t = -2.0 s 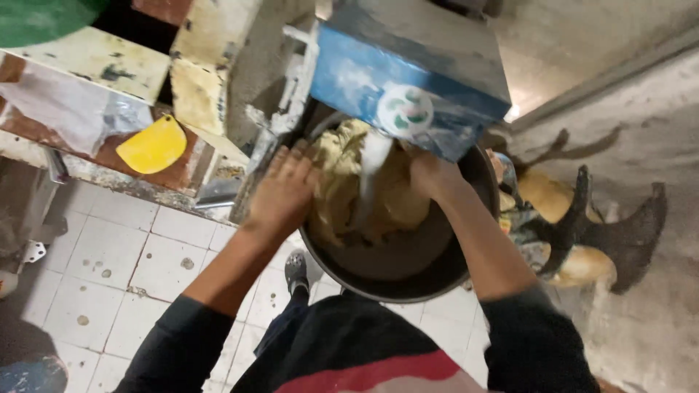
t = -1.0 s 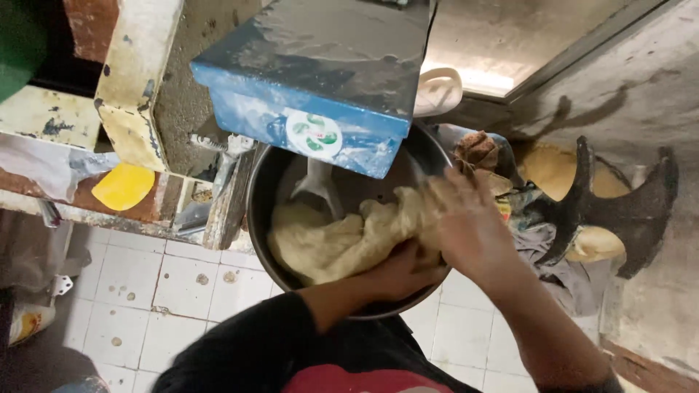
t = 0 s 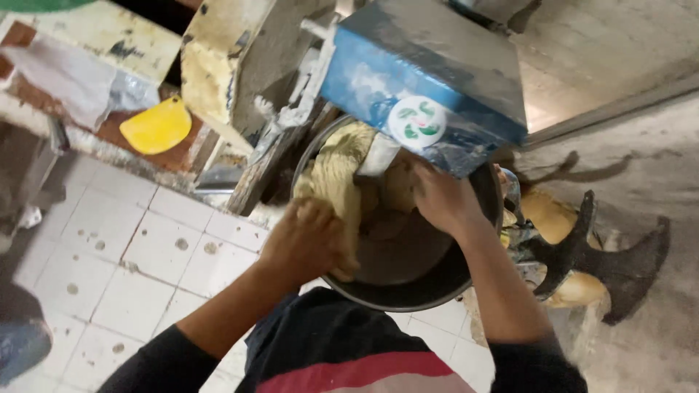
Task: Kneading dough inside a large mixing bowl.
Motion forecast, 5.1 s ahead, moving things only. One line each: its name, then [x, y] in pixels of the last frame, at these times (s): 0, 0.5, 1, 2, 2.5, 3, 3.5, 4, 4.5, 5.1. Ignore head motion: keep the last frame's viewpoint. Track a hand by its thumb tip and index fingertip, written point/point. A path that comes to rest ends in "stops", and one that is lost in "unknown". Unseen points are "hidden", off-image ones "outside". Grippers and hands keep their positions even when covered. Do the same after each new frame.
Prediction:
pale yellow dough: [344, 191] [424, 231] [513, 192] [410, 251] [494, 292] [495, 247] [495, 247] [473, 265] [559, 315] [559, 315]
left hand: [347, 258]/[339, 219] [395, 347]/[409, 322] [486, 269]/[482, 241] [378, 337]/[390, 305] [329, 185]/[310, 156] [312, 213]/[295, 203] [312, 221]/[307, 203] [317, 228]/[312, 208] [311, 177]/[301, 164] [309, 172]/[300, 161]
right hand: [420, 190]/[410, 162] [409, 289]/[417, 273] [484, 221]/[484, 215] [401, 291]/[411, 242] [464, 252]/[465, 234] [500, 196]/[502, 181] [494, 238]/[497, 232] [491, 205]/[493, 191] [478, 234]/[498, 212] [483, 257]/[490, 242]

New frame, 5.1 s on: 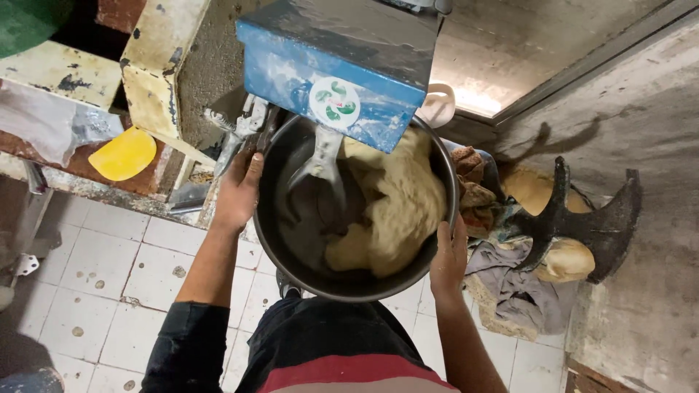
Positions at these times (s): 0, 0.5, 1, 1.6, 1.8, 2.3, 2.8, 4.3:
pale yellow dough: [399, 207] [399, 207] [352, 229] [386, 215] [389, 193] [289, 150] [290, 184] [327, 208]
left hand: [258, 157]/[254, 150] [257, 162]/[252, 152] [307, 249]/[297, 225] [450, 273]/[446, 252] [412, 286]/[422, 260] [269, 195]/[264, 166] [324, 262]/[325, 221] [288, 271]/[300, 253]
right hand: [447, 224]/[456, 210] [452, 227]/[460, 214] [395, 246]/[408, 217] [426, 223]/[418, 188] [465, 192]/[426, 170] [371, 181]/[379, 133] [363, 196]/[372, 157] [395, 215]/[384, 198]

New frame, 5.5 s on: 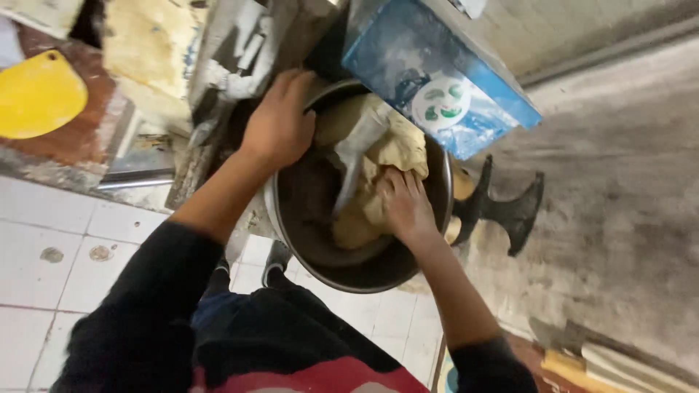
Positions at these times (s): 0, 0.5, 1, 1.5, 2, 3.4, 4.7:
pale yellow dough: [377, 164] [345, 157] [372, 220] [419, 191] [356, 150] [398, 217] [344, 187]
left hand: [304, 112]/[299, 74] [319, 200]/[317, 163] [419, 308]/[409, 265] [433, 218]/[439, 193] [309, 171]/[300, 129] [436, 275]/[427, 229] [375, 208]/[319, 162]
right hand: [386, 205]/[385, 181] [380, 204]/[388, 174] [428, 274]/[422, 234] [417, 249]/[437, 238] [399, 148]/[405, 135] [465, 201]/[469, 179] [388, 164]/[373, 146]

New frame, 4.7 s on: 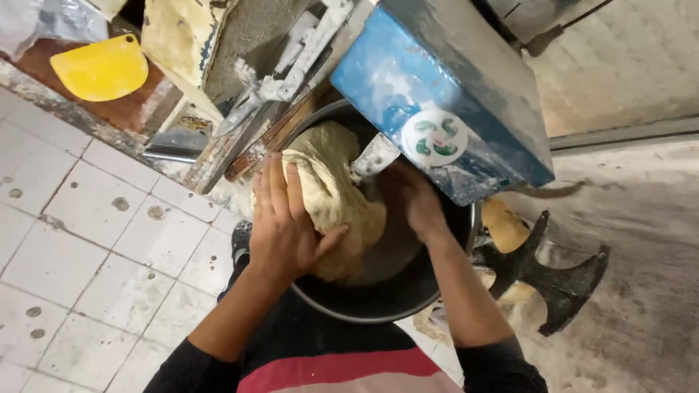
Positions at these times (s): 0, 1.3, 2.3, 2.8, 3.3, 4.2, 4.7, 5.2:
pale yellow dough: [331, 196] [371, 215] [335, 172] [331, 190] [397, 236] [366, 177] [323, 189] [332, 196]
left hand: [344, 223]/[289, 163] [338, 232]/[341, 212] [334, 172]/[314, 107] [344, 221]/[299, 150] [423, 276]/[398, 229] [334, 185]/[320, 131] [313, 188]/[285, 136] [359, 261]/[310, 200]
right hand: [392, 187]/[385, 166] [404, 212]/[408, 210] [418, 173]/[411, 169] [365, 245]/[358, 220] [432, 279]/[454, 239] [430, 182]/[403, 178] [405, 181]/[396, 178] [368, 228]/[379, 190]

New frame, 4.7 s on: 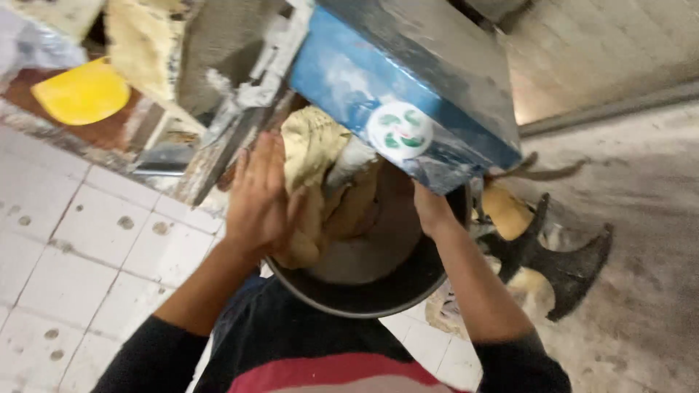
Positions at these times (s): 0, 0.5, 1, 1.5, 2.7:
pale yellow dough: [317, 180] [325, 187] [400, 216] [370, 197] [331, 189]
left hand: [305, 180]/[271, 129] [355, 251]/[301, 193] [415, 256]/[437, 239] [326, 226]/[327, 200] [366, 257]/[312, 198]
right hand: [402, 167]/[394, 164] [364, 218]/[374, 178] [446, 232]/[477, 194] [395, 224]/[407, 208] [378, 242]/[383, 214]

